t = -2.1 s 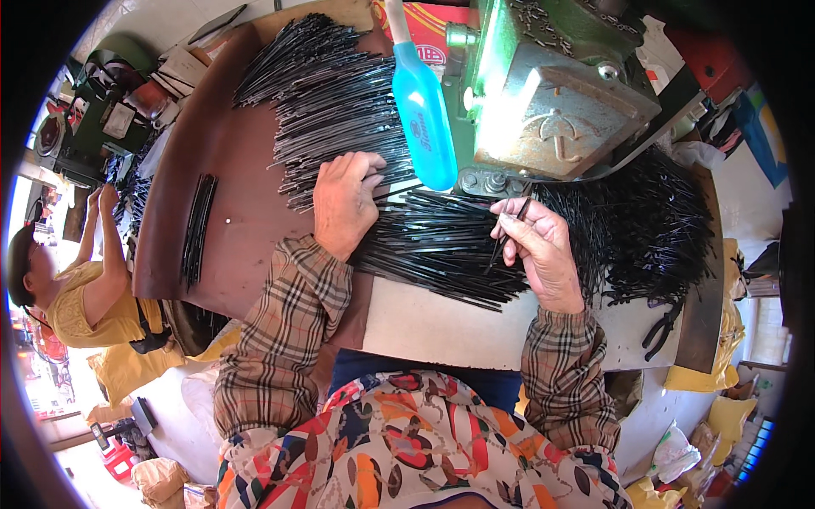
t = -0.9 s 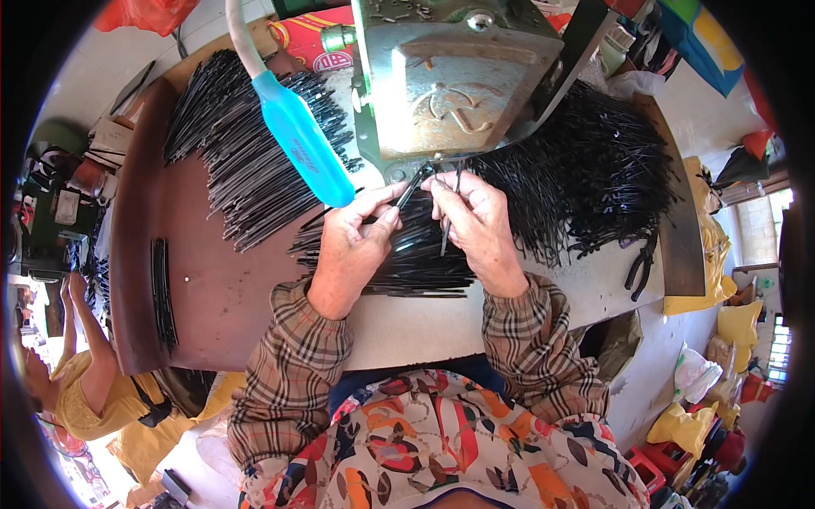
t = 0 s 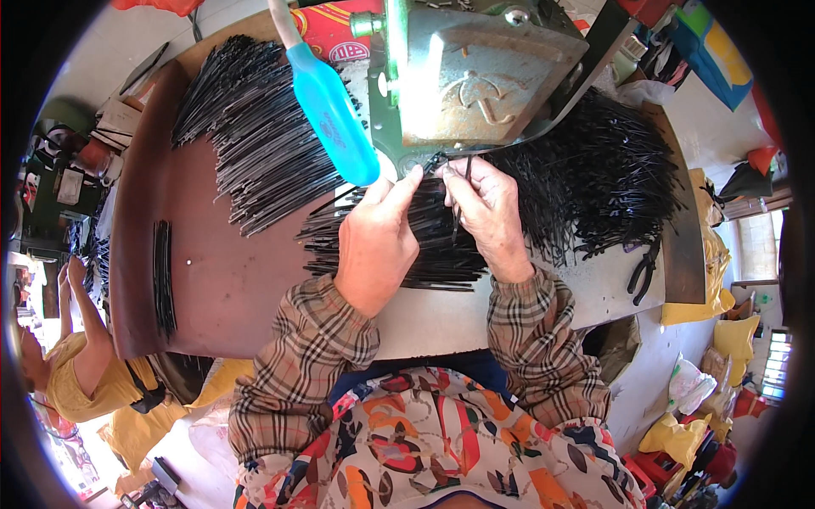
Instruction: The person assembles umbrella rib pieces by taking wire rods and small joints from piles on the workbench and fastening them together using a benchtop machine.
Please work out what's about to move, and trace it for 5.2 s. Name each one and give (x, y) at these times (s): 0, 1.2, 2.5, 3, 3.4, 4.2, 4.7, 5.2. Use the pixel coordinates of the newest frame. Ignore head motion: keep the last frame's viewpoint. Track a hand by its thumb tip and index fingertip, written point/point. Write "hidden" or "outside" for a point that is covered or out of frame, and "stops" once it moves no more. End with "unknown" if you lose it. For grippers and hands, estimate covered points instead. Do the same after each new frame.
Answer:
short black strut with attached wire: (461, 201) (472, 190) (481, 161) (484, 158) (484, 158) (484, 158) (481, 157) (406, 329)
black umbrella rib with joint: (410, 182) (407, 190) (415, 162) (412, 162) (411, 165) (407, 158) (401, 216) (391, 317)
left hand: (399, 203)/(420, 171) (381, 213)/(393, 196) (413, 163)/(415, 164) (411, 165)/(420, 160) (417, 157)/(423, 158) (407, 149)/(410, 155) (391, 155)/(395, 155) (372, 307)/(380, 293)
right hand: (445, 175)/(440, 177) (463, 174)/(456, 179) (476, 155)/(471, 155) (484, 149)/(478, 147) (484, 151)/(478, 148) (483, 149)/(479, 147) (478, 153)/(476, 145) (530, 282)/(532, 274)

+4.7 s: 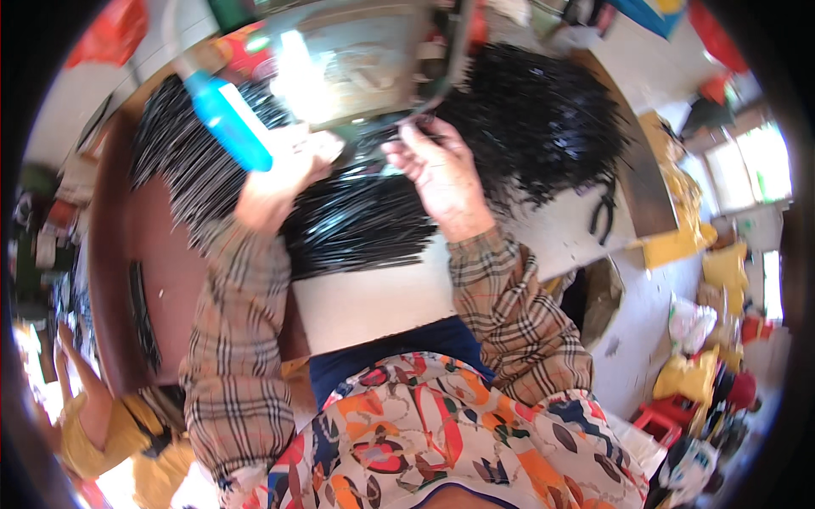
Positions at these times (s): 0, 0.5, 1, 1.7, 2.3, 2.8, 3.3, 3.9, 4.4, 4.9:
short black strut with attached wire: (414, 134) (352, 299) (350, 286) (353, 269) (353, 188) (355, 185) (358, 159) (357, 156) (352, 172) (352, 185)
black umbrella rib with joint: (340, 200) (336, 290) (350, 273) (358, 249) (356, 242) (356, 244) (362, 220) (358, 212) (359, 231) (359, 228)
long thin black wire rod: hidden hidden hidden (396, 186) (393, 247) (390, 252) (393, 234) (398, 235) (405, 235) (374, 234)
left hand: (324, 147)/(330, 147) (313, 280)/(321, 269) (361, 246)/(360, 213) (369, 205)/(363, 179) (369, 195)/(364, 166) (371, 194)/(368, 165) (374, 168)/(370, 141) (373, 167)/(372, 143) (362, 192)/(371, 179) (364, 223)/(372, 214)
right hand: (409, 130)/(407, 124) (487, 245)/(488, 236) (494, 135)/(491, 124) (418, 200)/(411, 182) (376, 177)/(370, 178) (376, 177)/(372, 183) (376, 149)/(372, 160) (379, 145)/(374, 154) (376, 145)/(376, 156) (372, 158)/(371, 166)

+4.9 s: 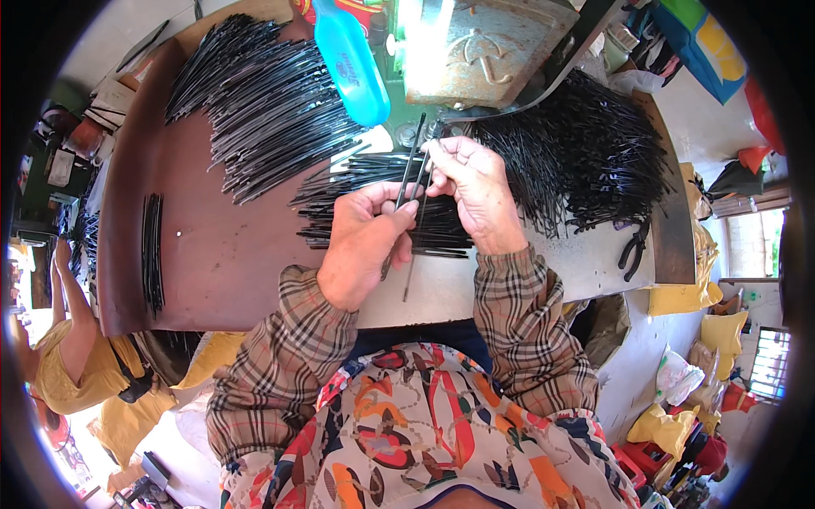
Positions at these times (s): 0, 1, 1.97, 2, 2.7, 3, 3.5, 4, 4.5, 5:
black umbrella rib with joint: (407, 210) (416, 215) (155, 249) (155, 239) hidden hidden hidden hidden hidden hidden
short black strut: hidden hidden hidden hidden (400, 254) (399, 246) (410, 257) (402, 262) (399, 274) (434, 200)
short thin wire link: hidden hidden hidden hidden hidden hidden hidden hidden (548, 167) (515, 177)
left hand: (414, 206)/(422, 199) (427, 189)/(436, 186) (172, 250)/(163, 234) (172, 246)/(162, 230) (372, 267)/(376, 251) (367, 258)/(377, 246) (416, 257)/(421, 256) (413, 265)/(417, 259) (409, 270)/(414, 253) (433, 211)/(439, 204)
right hand: (434, 144)/(429, 151) (435, 134)/(430, 140) (436, 152)/(423, 150) (440, 149)/(427, 146) (448, 264)/(454, 254) (452, 264)/(457, 255) (472, 252)/(482, 236) (524, 181)/(530, 175) (549, 170)/(548, 163) (513, 185)/(512, 178)

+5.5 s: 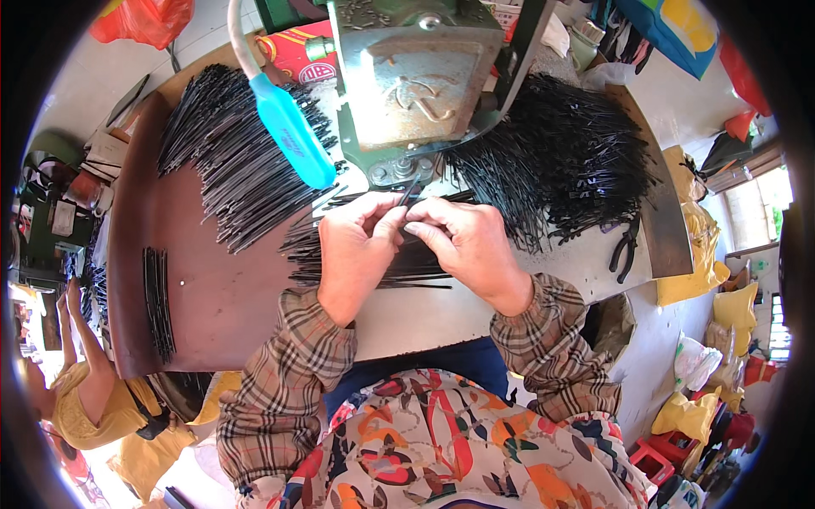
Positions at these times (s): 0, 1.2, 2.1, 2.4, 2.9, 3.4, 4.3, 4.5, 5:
short black strut: (397, 207) (384, 208) (387, 179) (390, 171) (393, 169) (443, 213) (436, 230) (438, 229) (436, 236)
short thin wire link: (407, 225) (415, 193) (419, 167) (419, 169) (420, 167) hidden hidden hidden hidden
left hand: (399, 212)/(403, 202) (389, 205)/(389, 197) (382, 183)/(390, 164) (378, 195)/(389, 174) (381, 178)/(384, 170) (417, 200)/(424, 201) (310, 205)/(309, 198) (309, 206)/(306, 202) (301, 206)/(301, 199)
right hand: (418, 226)/(417, 218) (431, 203)/(430, 198) (425, 175)/(424, 173) (423, 175)/(423, 172) (424, 172)/(423, 170) (446, 218)/(442, 195) (432, 210)/(425, 213) (432, 211)/(424, 214) (424, 215)/(414, 215)

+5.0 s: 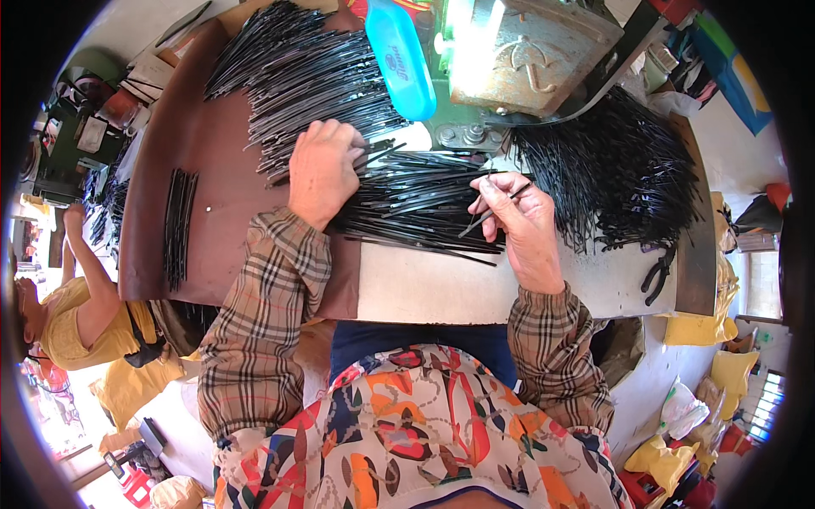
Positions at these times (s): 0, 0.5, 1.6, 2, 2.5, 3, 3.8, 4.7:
short black strut: (494, 210) (495, 179) (496, 187) (496, 175) (501, 173) (498, 173) (508, 158) (517, 138)
black umbrella rib with joint: (369, 153) (438, 147) (448, 161) (451, 145) (462, 135) (468, 136) (448, 141) (458, 130)
left hand: (356, 150)/(358, 142) (432, 164)/(439, 143) (441, 166)/(452, 145) (451, 154)/(460, 127) (437, 167)/(465, 132) (448, 173)/(464, 140) (437, 148)/(443, 143) (451, 125)/(458, 119)
right hand: (487, 186)/(476, 184) (477, 156)/(465, 145) (479, 167)/(468, 159) (484, 149)/(470, 145) (486, 147)/(477, 143) (485, 145)/(476, 149) (505, 151)/(501, 150) (514, 132)/(506, 129)

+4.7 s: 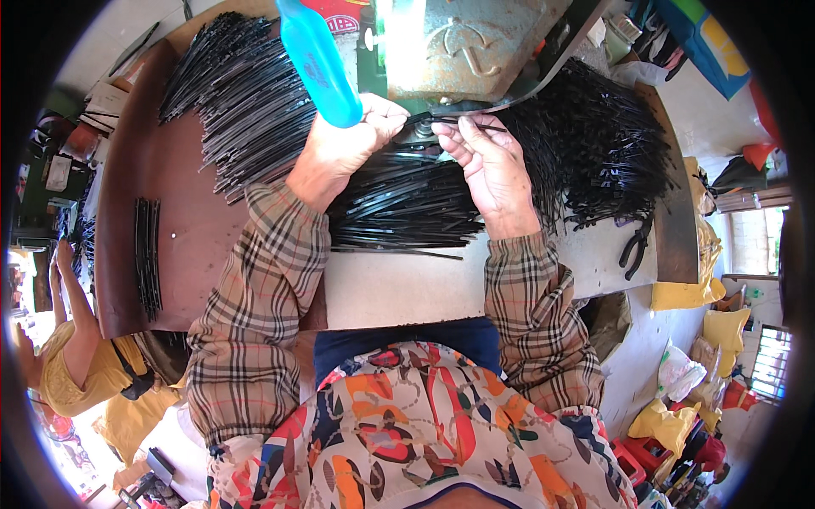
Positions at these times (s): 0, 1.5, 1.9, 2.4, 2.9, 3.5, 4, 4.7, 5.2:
short black strut: (471, 125) (432, 174) (347, 197) (312, 237) (289, 238) (312, 235) (284, 242) (328, 258) (239, 258)
black umbrella rib with joint: (407, 125) (391, 161) (319, 173) (285, 202) (264, 214) (288, 200) (260, 211) (305, 217) (211, 232)
left hand: (399, 121)/(406, 113) (351, 173)/(357, 164) (309, 172)/(328, 156) (257, 189)/(276, 175) (230, 205)/(246, 190) (247, 189)/(269, 169) (218, 198)/(233, 180) (266, 196)/(285, 182) (175, 209)/(187, 191)
right hand: (467, 120)/(459, 118) (466, 178)/(462, 175) (387, 214)/(391, 212) (350, 244)/(349, 232) (367, 232)/(363, 221) (361, 239)/(356, 224) (358, 240)/(354, 229) (336, 272)/(335, 239) (343, 280)/(338, 256)

